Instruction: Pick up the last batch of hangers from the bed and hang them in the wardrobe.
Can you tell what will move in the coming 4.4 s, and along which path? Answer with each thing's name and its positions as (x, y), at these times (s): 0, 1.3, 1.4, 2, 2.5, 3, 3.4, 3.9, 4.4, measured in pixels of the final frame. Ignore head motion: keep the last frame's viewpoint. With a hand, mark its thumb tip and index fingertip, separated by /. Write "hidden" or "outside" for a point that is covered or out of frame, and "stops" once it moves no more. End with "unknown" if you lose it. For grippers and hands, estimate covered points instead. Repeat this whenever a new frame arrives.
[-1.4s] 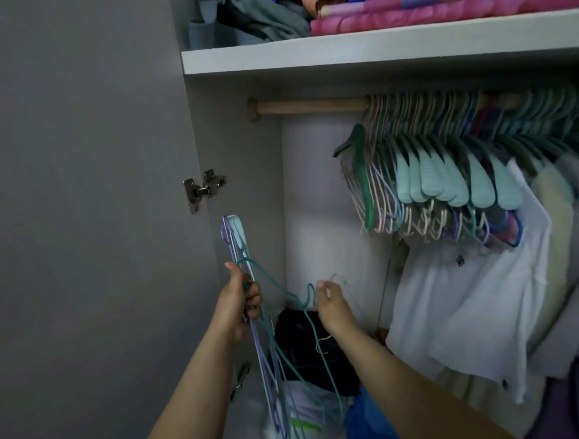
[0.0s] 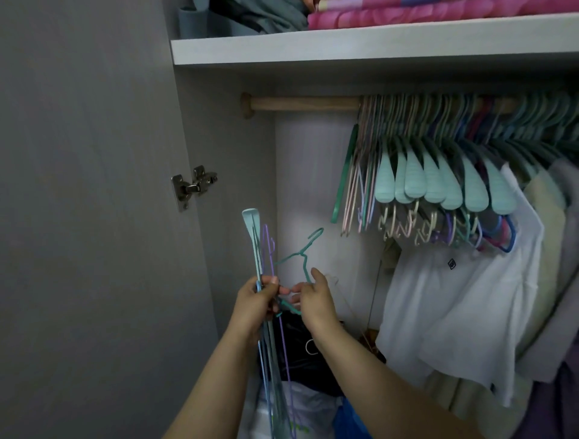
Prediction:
thin teal hanger: (297, 282) (325, 153) (355, 150) (346, 176) stops
thin purple hanger: (279, 317) (258, 301) (256, 303) (246, 338) (281, 315) (286, 322) (294, 320) (323, 312) (324, 301)
wide mint plastic hanger: (265, 317) (252, 292) (249, 294) (265, 328) (272, 315) (283, 313) (284, 316) (265, 331) (273, 342)
thin blue hanger: (263, 348) hidden hidden (287, 381) (276, 344) (280, 348) (284, 352) (285, 366) (286, 379)
left hand: (277, 279)/(277, 284) (252, 240)/(251, 256) (247, 242)/(247, 260) (239, 276)/(240, 295) (232, 273)/(245, 284) (243, 275)/(253, 288) (282, 276)/(271, 288) (253, 286)/(260, 301) (265, 297)/(275, 301)
right hand: (306, 288)/(313, 268) (322, 177)/(315, 168) (338, 179)/(335, 167) (280, 294)/(286, 310) (301, 333)/(295, 345) (318, 321)/(311, 335) (290, 324)/(295, 305) (334, 285)/(344, 311) (348, 289)/(348, 317)

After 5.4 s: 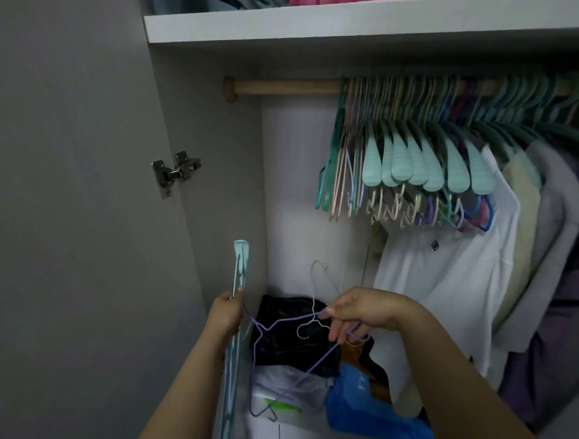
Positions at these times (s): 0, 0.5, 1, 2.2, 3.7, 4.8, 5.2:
thin purple hanger: (294, 348) (304, 297) (309, 145) (331, 143) (331, 143) hidden hidden
wide mint plastic hanger: (235, 330) (231, 330) (258, 295) (261, 301) (294, 166) (329, 150) (329, 150)
thin blue hanger: (227, 371) (237, 371) (246, 317) (264, 319) (235, 331) (227, 262) (229, 234)
left hand: (241, 288)/(235, 305) (231, 280)/(239, 290) (249, 252)/(260, 253) (193, 245)/(216, 265) (240, 262)/(249, 265) (186, 246)/(228, 282) (240, 263)/(262, 263)
right hand: (325, 308)/(319, 317) (364, 283)/(351, 289) (318, 183)/(312, 171) (304, 329)/(308, 350) (300, 184)/(298, 184) (255, 247)/(250, 270) (231, 231)/(239, 273)

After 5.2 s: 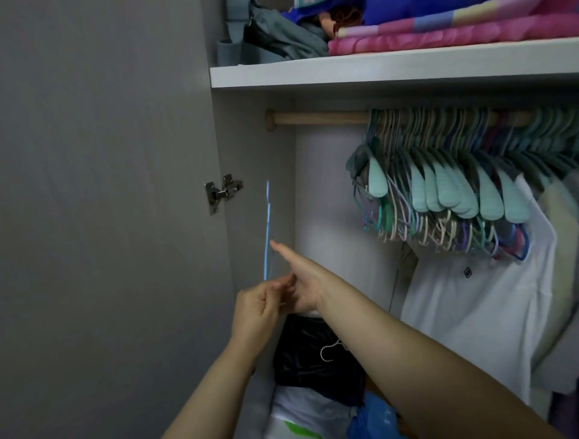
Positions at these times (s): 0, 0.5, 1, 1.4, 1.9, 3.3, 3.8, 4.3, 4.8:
thin blue hanger: (267, 249) (323, 169) (339, 183) (336, 190) stops
white wire hanger: (339, 342) (339, 342) (339, 342) (339, 342) (339, 342) (334, 352) (304, 320) (304, 223) (322, 169)
left hand: (276, 275)/(294, 277) (281, 250)/(271, 235) (270, 261)/(278, 269) (281, 294)/(288, 304) (286, 331)/(290, 339) (315, 345)/(322, 349) (302, 298)/(311, 303) (278, 256)/(285, 259) (272, 262)/(278, 264)
right hand: (267, 246)/(273, 285) (315, 161)/(315, 176) (332, 179)/(328, 197) (345, 230)/(336, 237) (336, 352)/(334, 353) (295, 316)/(302, 333) (300, 334)/(297, 342) (296, 257)/(298, 267) (306, 166)/(309, 187)

